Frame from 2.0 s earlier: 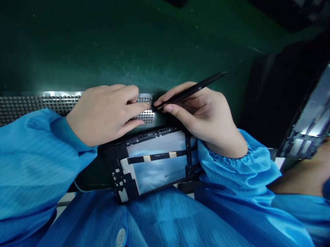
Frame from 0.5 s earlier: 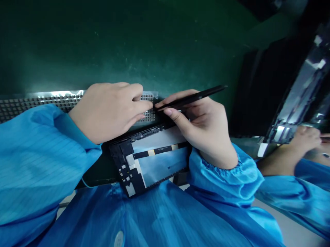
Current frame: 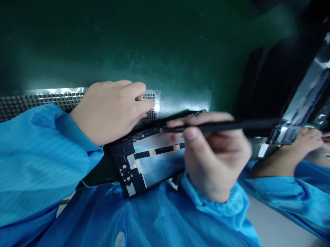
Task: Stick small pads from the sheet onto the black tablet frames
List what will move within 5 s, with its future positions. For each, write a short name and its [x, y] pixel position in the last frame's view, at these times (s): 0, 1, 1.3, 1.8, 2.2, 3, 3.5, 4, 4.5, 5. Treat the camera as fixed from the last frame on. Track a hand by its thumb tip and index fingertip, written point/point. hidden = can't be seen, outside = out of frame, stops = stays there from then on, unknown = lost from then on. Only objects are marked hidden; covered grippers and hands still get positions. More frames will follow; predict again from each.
black tweezers: [223, 126] [178, 148] [177, 152] [177, 149] [178, 149] [195, 96] [205, 96] [231, 135] [198, 106] [222, 101]
left hand: [141, 109]/[140, 110] [140, 108]/[138, 111] [139, 109]/[136, 111] [139, 109]/[136, 112] [141, 109]/[138, 110] [143, 112]/[143, 109] [143, 112]/[143, 108] [147, 110]/[143, 105] stops
right hand: [174, 126]/[180, 118] [144, 147]/[144, 139] [143, 149]/[141, 141] [144, 146]/[144, 141] [145, 146]/[145, 138] [166, 111]/[165, 105] [176, 113]/[176, 108] [191, 128]/[201, 124] [171, 115]/[170, 111] [183, 114]/[181, 111]

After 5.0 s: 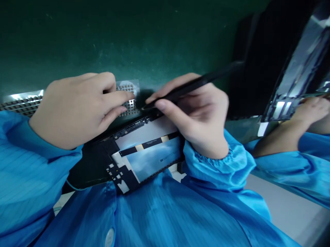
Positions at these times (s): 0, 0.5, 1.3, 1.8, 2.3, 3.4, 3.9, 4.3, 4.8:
black tweezers: [193, 84] [219, 114] [174, 94] [234, 171] [228, 169] hidden hidden hidden [220, 62]
clear sheet of small pads: [63, 104] [63, 104] [63, 104] [63, 104] [63, 104] [63, 104] [63, 104] [63, 104] [49, 114]
black tablet frame: [144, 150] [144, 150] [144, 150] [156, 142] [159, 143] hidden hidden hidden hidden
black tablet frame: hidden hidden hidden hidden hidden hidden hidden [71, 86] [147, 160]
left hand: [122, 104]/[125, 99] [122, 104]/[126, 98] [126, 103]/[127, 96] [138, 168]/[130, 118] [138, 167]/[122, 122] [94, 84]/[85, 77] [56, 62]/[50, 60] unknown
right hand: [156, 105]/[156, 102] [179, 112]/[183, 110] [148, 110]/[151, 105] [206, 161]/[214, 161] [196, 158]/[207, 158] unknown

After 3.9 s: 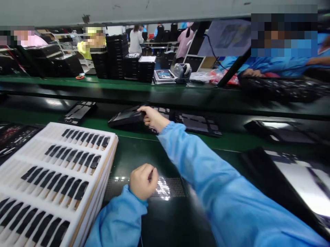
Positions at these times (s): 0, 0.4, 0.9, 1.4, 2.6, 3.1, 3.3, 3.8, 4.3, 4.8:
black tweezers: [174, 128] [189, 146] [223, 186] [197, 173] [219, 228] [196, 184] [196, 185] [225, 246] [199, 188] [212, 193]
clear sheet of small pads: [143, 187] [143, 187] [135, 187] [131, 191] [134, 196] [135, 195] [135, 194] [138, 194] stops
black tablet frame: [140, 144] [160, 178] outside stops

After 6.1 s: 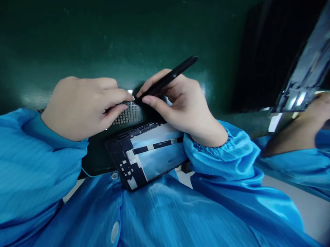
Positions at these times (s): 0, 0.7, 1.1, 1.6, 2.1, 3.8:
black tweezers: [168, 78] [231, 123] [176, 77] [167, 78] [271, 140] outside
clear sheet of small pads: [70, 117] [78, 112] [70, 115] [71, 115] [82, 109] [82, 109]
black tablet frame: [153, 151] [153, 151] [153, 151] [153, 151] [164, 145] outside
left hand: [126, 101]/[125, 95] [129, 102]/[125, 95] [128, 101]/[126, 95] [125, 102]/[126, 96] [148, 140]/[139, 106] [77, 45]/[59, 30]
right hand: [138, 98]/[140, 93] [191, 118]/[197, 114] [145, 104]/[151, 96] [133, 108]/[141, 95] [234, 138]/[236, 135] outside

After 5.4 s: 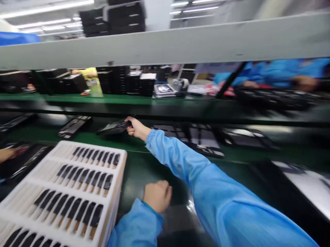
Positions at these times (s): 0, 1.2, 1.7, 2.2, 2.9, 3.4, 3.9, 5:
black tweezers: hidden hidden hidden outside [219, 203] [245, 225] outside outside
clear sheet of small pads: [165, 215] [153, 216] [158, 213] [163, 223] [155, 215] [154, 214] stops
black tablet frame: [204, 139] hidden hidden [197, 152] [197, 152] hidden hidden hidden
black tablet frame: [113, 128] [156, 132] [172, 141] outside outside stops
left hand: [170, 193]/[164, 186] [189, 227]/[182, 214] [182, 206]/[174, 197] outside [193, 219]/[190, 212] [194, 219]/[191, 210] [196, 220]/[193, 211] [193, 222]/[191, 216]

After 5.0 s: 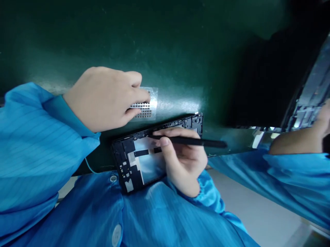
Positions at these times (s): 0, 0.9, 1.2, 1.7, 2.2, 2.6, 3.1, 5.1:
black tweezers: [188, 141] [190, 97] [190, 96] [219, 135] [188, 99] [202, 96] [225, 135] [227, 189]
clear sheet of small pads: [80, 103] [86, 102] [87, 101] [95, 99] [89, 101] [90, 100] [100, 99] [122, 111]
black tablet frame: [158, 153] [158, 153] [158, 153] [158, 153] [158, 153] [158, 153] [158, 153] [167, 151]
left hand: [135, 106]/[135, 102] [138, 104]/[141, 102] [137, 101]/[141, 101] [141, 102]/[138, 100] [136, 103]/[139, 101] [139, 102]/[140, 101] [141, 102]/[138, 97] [162, 167]/[150, 125]
right hand: [164, 135]/[168, 131] [160, 111]/[160, 104] [163, 111]/[164, 107] [186, 128]/[193, 126] [161, 112]/[160, 105] [174, 110]/[176, 106] [192, 127]/[197, 124] [199, 174]/[195, 175]

